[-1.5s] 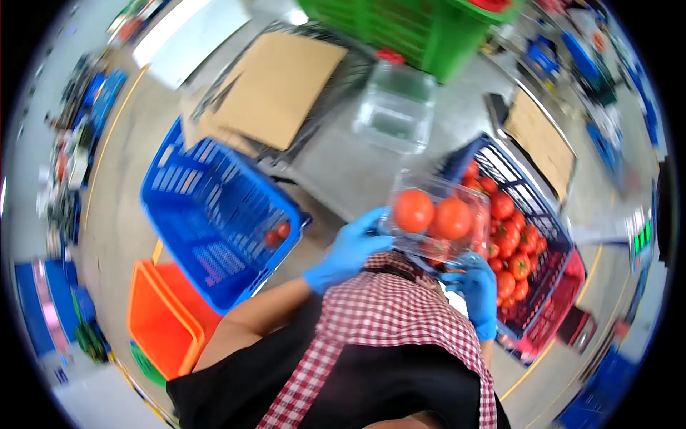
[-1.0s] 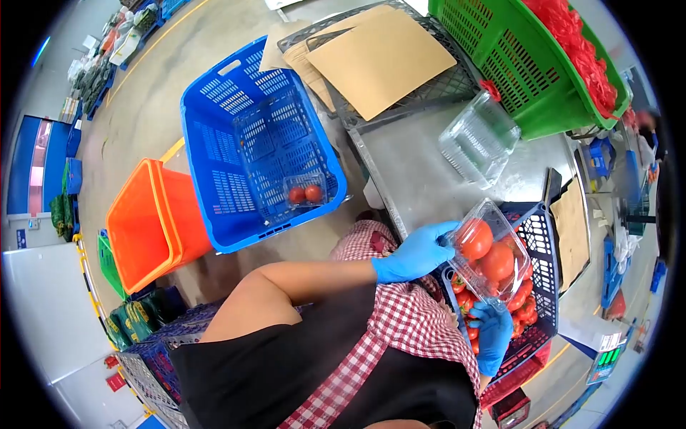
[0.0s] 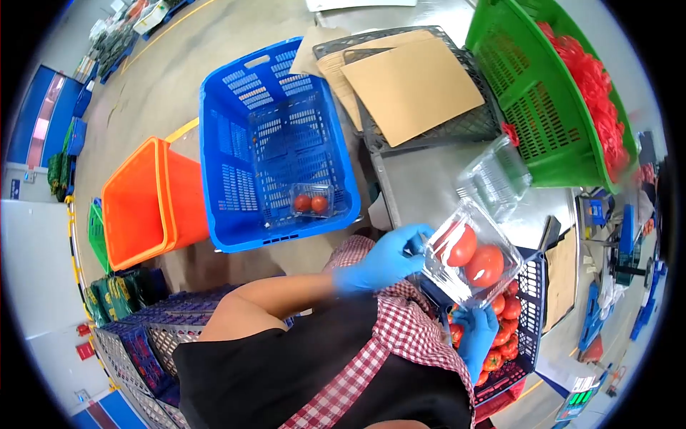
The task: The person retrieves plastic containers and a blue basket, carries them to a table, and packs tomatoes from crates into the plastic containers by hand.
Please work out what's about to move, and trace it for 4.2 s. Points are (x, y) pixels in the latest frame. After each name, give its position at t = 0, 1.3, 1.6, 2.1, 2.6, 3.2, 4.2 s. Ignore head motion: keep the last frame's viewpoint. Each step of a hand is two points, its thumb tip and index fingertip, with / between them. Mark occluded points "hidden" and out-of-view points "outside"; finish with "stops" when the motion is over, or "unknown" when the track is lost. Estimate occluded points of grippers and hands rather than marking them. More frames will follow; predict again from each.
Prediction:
clear clamshell packed with two tomatoes: (472, 255) (272, 211) (271, 204) (284, 216) (284, 216) hidden hidden
red tomato: hidden hidden hidden hidden (509, 336) (520, 333) (555, 281)
red tomato: hidden hidden hidden hidden (499, 374) (499, 374) (555, 332)
left hand: (421, 260)/(431, 235) (255, 217)/(255, 213) (266, 204)/(255, 200) (312, 212)/(306, 193) (394, 124)/(387, 112) (510, 351)/(526, 342) (574, 270)/(568, 274)
right hand: (476, 304)/(473, 296) (392, 228)/(390, 226) (394, 229)/(393, 226) (438, 251)/(436, 248) (541, 359)/(545, 354) (523, 398)/(530, 393) (579, 354)/(583, 328)

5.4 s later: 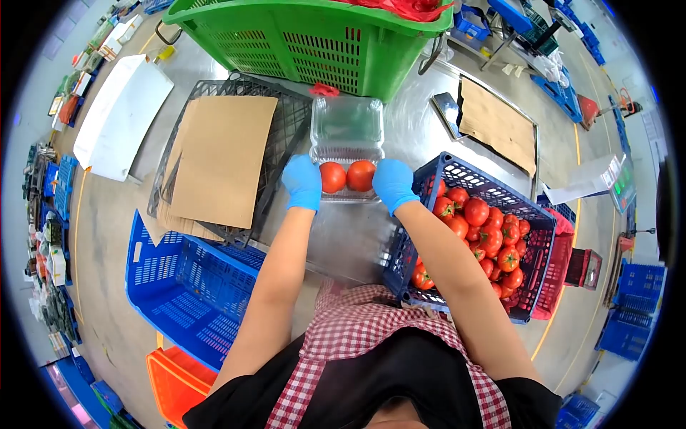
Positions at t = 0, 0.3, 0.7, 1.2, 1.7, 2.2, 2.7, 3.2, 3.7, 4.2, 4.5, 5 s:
clear plastic clamshell container: (347, 166) (345, 166) (340, 162) (334, 157) (372, 218) (409, 264) (514, 286) (550, 274) (535, 273) (537, 275) (536, 274) (539, 264)
red tomato: (331, 177) (330, 178) (330, 178) (326, 174) (366, 245) (398, 289) (525, 305) (557, 265) (543, 264) (545, 265) (544, 264) (544, 255)
red tomato: (361, 176) (360, 176) (356, 176) (349, 168) (396, 224) (421, 270) (516, 310) (543, 280) (526, 278) (528, 279) (527, 279) (531, 270)
left hand: (315, 162)/(308, 163) (315, 163)/(303, 164) (315, 161)/(304, 162) (307, 154)/(301, 160) (350, 204)/(359, 201) (413, 256)/(415, 247) (550, 276)/(543, 261) (521, 258)/(512, 249) (533, 258)/(521, 254) (524, 260)/(516, 256) stops
right hand: (379, 172)/(381, 173) (384, 175)/(386, 175) (384, 174)/(385, 175) (386, 173)/(387, 171) (442, 232)/(446, 228) (515, 291)/(513, 277) (556, 307)/(552, 292) (553, 295)/(555, 289) (538, 288)/(537, 288) (544, 292)/(539, 290) (539, 290)/(537, 289) (543, 284)/(543, 278)

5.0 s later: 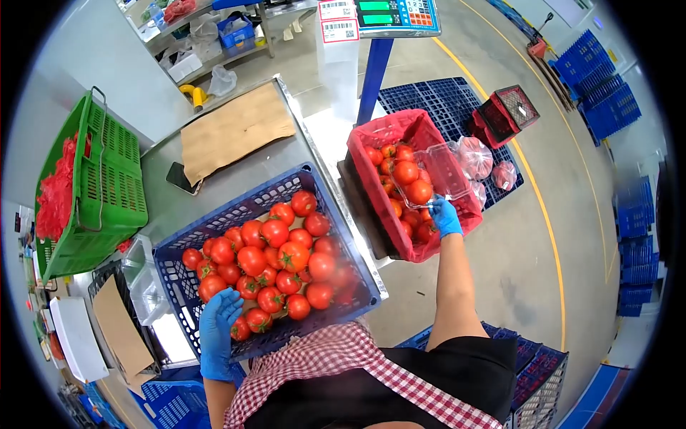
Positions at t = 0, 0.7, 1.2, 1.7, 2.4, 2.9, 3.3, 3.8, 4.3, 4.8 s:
clear plastic clamshell container: (421, 179) (282, 262) (213, 353) (228, 344) (214, 339) (190, 387) (216, 386) (223, 374) (191, 388) (191, 388)
red tomato: (405, 173) (243, 300) (200, 384) (201, 378) (198, 379) (181, 413) (210, 398) (216, 382) hidden hidden
red tomato: (419, 192) (313, 271) (222, 349) (234, 334) (225, 337) (188, 378) (213, 380) (219, 367) (192, 387) (192, 387)
left hand: (216, 297)/(229, 289) (169, 314)/(179, 294) (156, 365)/(156, 348) (195, 393)/(183, 375) (206, 399)/(202, 392) (192, 426)/(188, 422) (219, 406)/(216, 406) (214, 396)/(215, 397) (144, 304)/(141, 305) (133, 299)/(132, 301)
right hand: (433, 201)/(431, 193) (295, 293)/(281, 279) (210, 351)/(202, 342) (231, 364)/(229, 348) (219, 368)/(221, 368) (171, 405)/(170, 399) (175, 376)/(180, 373) (189, 381)/(192, 376) (189, 379)/(190, 368) (300, 285)/(306, 273)

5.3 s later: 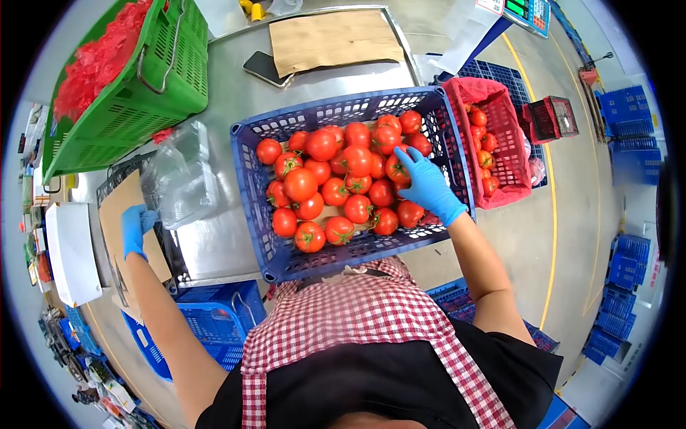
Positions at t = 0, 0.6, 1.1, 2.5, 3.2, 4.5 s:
clear plastic clamshell container: (180, 184) (259, 227) (273, 243) (263, 253) stops
orange-red tomato: (399, 168) (350, 208) (252, 290) (250, 266) (247, 269) (251, 253)
red tomato: (300, 184) (300, 184) (300, 184) (293, 232) (279, 242) (289, 218)
red tomato: hidden (422, 187) (422, 187) (422, 187) (414, 172) (260, 284)
left hand: (143, 208)/(149, 211) (225, 250)/(210, 230) (227, 279)/(242, 262) (239, 277)/(231, 259) (223, 271)/(229, 258) (217, 265)/(228, 250)
right hand: (405, 187)/(401, 148) (346, 243)/(334, 183) (257, 309)/(231, 287) (390, 162)/(383, 139) (420, 167)/(409, 160) (281, 296)/(256, 268)

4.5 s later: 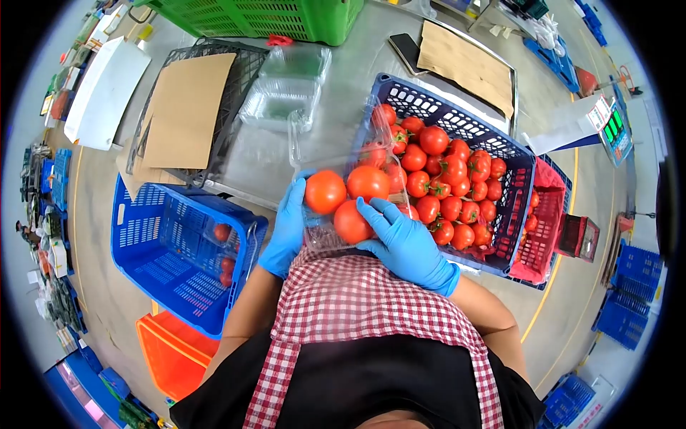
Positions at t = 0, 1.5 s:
left hand: (300, 180)/(314, 174) (301, 161)/(310, 151)
right hand: (363, 245)/(363, 202) (371, 214)/(403, 167)

